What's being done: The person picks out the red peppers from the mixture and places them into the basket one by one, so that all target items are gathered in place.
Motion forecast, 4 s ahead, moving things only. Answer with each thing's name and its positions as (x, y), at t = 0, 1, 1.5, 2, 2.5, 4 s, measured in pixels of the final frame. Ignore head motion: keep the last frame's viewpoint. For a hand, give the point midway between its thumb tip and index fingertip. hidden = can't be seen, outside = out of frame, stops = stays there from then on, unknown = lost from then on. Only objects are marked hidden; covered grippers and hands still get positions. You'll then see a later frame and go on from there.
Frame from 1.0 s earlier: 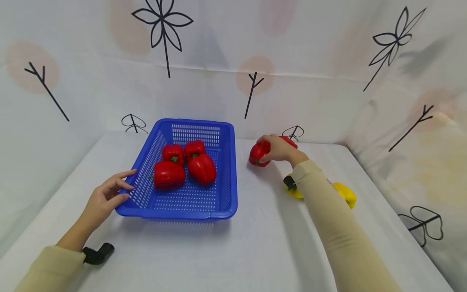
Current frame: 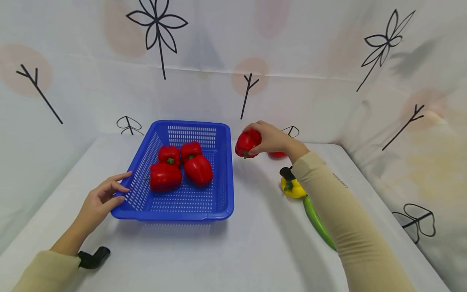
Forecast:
red bell pepper: (248, 144) (229, 146) (214, 153) (197, 170) (185, 185) (171, 194)
right hand: (254, 143) (233, 146) (217, 157) (201, 171) (190, 188) (180, 192)

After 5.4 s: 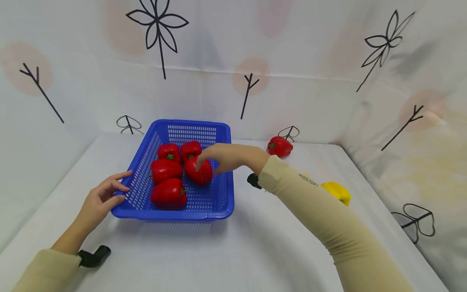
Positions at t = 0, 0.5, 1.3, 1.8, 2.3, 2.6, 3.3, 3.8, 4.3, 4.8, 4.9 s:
red bell pepper: (280, 147) (280, 147) (280, 147) (280, 147) (280, 147) (280, 147) (277, 146) (276, 148) (279, 154) (274, 159) (272, 158)
right hand: (211, 174) (225, 170) (253, 165) (270, 158) (280, 151) (282, 146) (288, 145) (286, 148) (284, 152) (278, 157) (277, 157)

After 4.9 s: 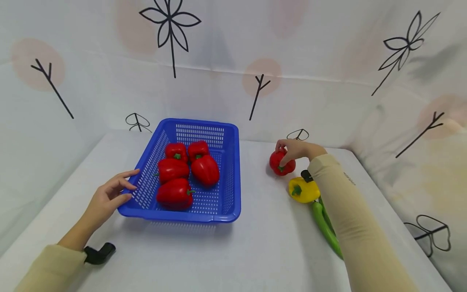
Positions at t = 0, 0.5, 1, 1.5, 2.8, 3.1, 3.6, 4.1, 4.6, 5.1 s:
red bell pepper: (282, 162) (274, 157) (267, 155) (255, 159) (217, 179) (211, 186) (206, 190) (207, 184) (204, 189) (205, 189)
right hand: (286, 160) (278, 156) (270, 156) (258, 162) (219, 184) (212, 192) (209, 194) (211, 189) (206, 186) (203, 182)

